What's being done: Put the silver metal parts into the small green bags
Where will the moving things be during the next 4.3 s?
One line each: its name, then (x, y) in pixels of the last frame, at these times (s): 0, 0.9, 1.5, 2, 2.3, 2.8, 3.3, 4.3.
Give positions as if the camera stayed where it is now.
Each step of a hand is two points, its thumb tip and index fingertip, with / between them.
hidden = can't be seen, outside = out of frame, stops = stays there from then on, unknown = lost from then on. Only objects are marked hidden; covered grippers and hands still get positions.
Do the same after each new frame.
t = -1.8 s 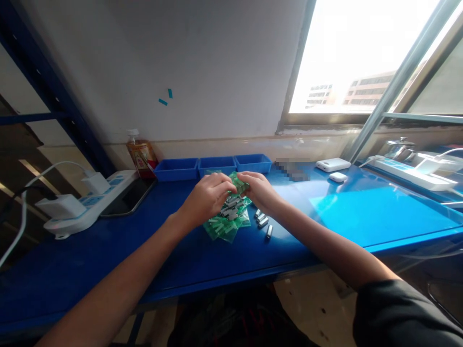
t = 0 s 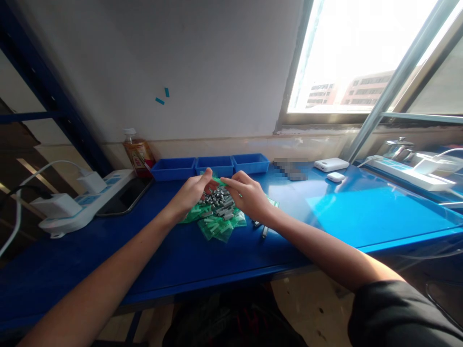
small green plastic bag: (215, 181) (209, 173) (222, 176) (232, 180) (215, 185) (176, 167) stops
left hand: (216, 176)/(218, 188) (206, 176)/(204, 176) (214, 172)/(218, 181) (228, 192)/(228, 190) (218, 177)/(218, 190) (193, 176)/(189, 184) (190, 198)/(188, 196) (194, 194)/(192, 191)
right hand: (230, 187)/(220, 182) (221, 192)/(222, 188) (234, 181)/(227, 180) (235, 168)/(227, 185) (225, 192)/(216, 185) (222, 198)/(219, 186) (222, 203)/(219, 194) (219, 212)/(216, 202)

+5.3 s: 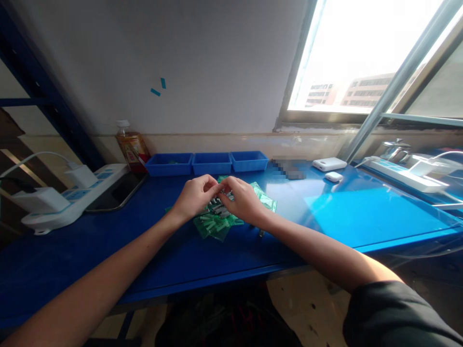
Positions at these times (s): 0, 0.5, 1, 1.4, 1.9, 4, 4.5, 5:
small silver metal part: (218, 187) (223, 182) (220, 184) (218, 183) (237, 156) hidden hidden hidden
left hand: (228, 187)/(219, 192) (227, 191)/(226, 182) (221, 186)/(225, 182) (219, 181)/(218, 191) (218, 205)/(222, 203) unknown
right hand: (222, 194)/(221, 190) (227, 179)/(228, 195) (220, 189)/(227, 197) (220, 190)/(222, 188) (236, 156)/(241, 157) (223, 171)/(222, 173) (213, 188)/(211, 186) (218, 176)/(221, 187)

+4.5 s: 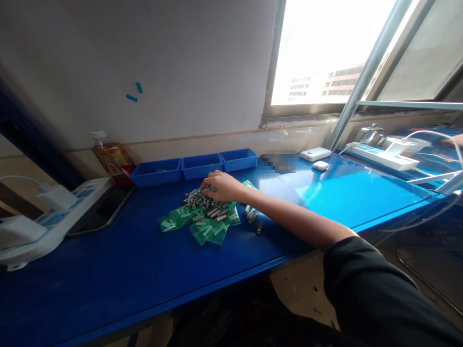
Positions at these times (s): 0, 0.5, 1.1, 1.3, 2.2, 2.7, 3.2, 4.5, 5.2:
small silver metal part: hidden hidden hidden hidden hidden (216, 190) (206, 190) (221, 159) hidden
right hand: (206, 191)/(204, 189) (208, 180)/(214, 190) (208, 197)/(205, 194) (208, 196)/(207, 194) (227, 181)/(229, 179) (215, 193)/(216, 189) (208, 194)/(206, 190) (223, 161)/(224, 162) (229, 183)/(216, 179)

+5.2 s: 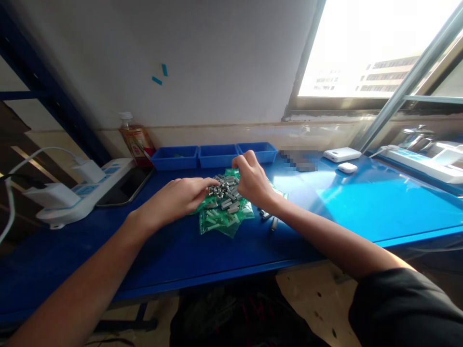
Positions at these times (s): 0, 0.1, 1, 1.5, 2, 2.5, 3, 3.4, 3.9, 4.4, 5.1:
small green plastic bag: (196, 203) (196, 203) (196, 203) (203, 173) (223, 178) (218, 175) (220, 169) (214, 166) (214, 174) (179, 140) (175, 153)
small green plastic bag: (183, 209) (183, 209) (183, 209) (183, 209) (183, 209) (183, 209) (183, 209) (183, 209) (183, 209) (183, 209) (185, 184)
left hand: (210, 193)/(219, 187) (214, 201)/(216, 195) (181, 220)/(188, 198) (201, 171)/(198, 170) (215, 186)/(221, 181) (211, 171)/(212, 175) (220, 188)/(221, 183) (211, 175)/(211, 176) (211, 171)/(216, 182) (180, 145)/(179, 152) (189, 192)/(186, 178)
right hand: (246, 175)/(233, 169) (244, 179)/(228, 174) (215, 209)/(211, 205) (214, 182)/(214, 187) (230, 174)/(231, 165) (231, 185)/(218, 185) (227, 174)/(224, 176) (225, 181)/(219, 178) (227, 181)/(216, 176) (219, 193)/(207, 189) (215, 202)/(211, 197)

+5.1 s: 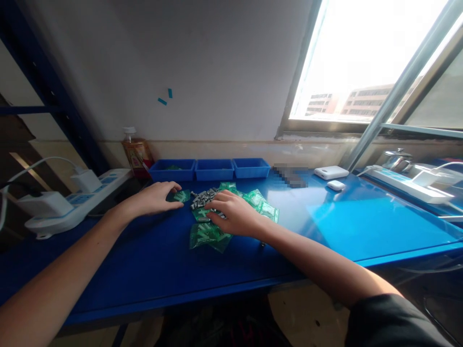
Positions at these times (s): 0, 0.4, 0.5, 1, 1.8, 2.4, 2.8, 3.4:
small green plastic bag: (181, 197) (209, 204) (215, 196) (204, 195) (206, 193) (216, 189) (213, 187) (218, 188)
left hand: (184, 204)/(182, 191) (215, 211)/(220, 189) (210, 205)/(220, 188) (209, 188)/(210, 204) (204, 184)/(209, 206) (208, 196)/(214, 188) (207, 189)/(215, 195) (210, 198)/(214, 191)
right hand: (208, 215)/(205, 210) (217, 197)/(216, 197) (223, 194)/(218, 194) (217, 200)/(205, 199) (215, 199)/(209, 194) (222, 181)/(217, 201) (222, 191)/(217, 195) (222, 182)/(219, 199)

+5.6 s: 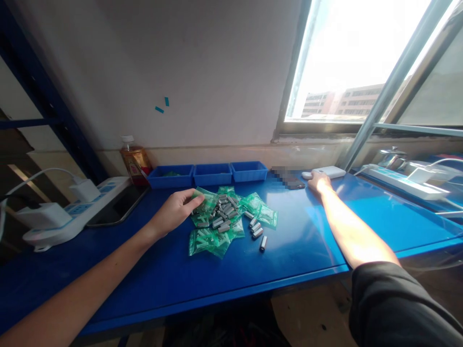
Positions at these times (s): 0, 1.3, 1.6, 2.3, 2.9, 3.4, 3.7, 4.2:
small green plastic bag: (204, 202) (217, 199) (199, 180) (176, 173) stops
small silver metal part: hidden hidden hidden hidden (217, 221) (220, 206) stops
left hand: (205, 198)/(206, 204) (211, 196)/(217, 204) (191, 182)/(188, 181) (195, 204)/(201, 202) (194, 200)/(193, 201) (224, 210)/(219, 203) (226, 214)/(224, 202) (220, 203)/(220, 210)

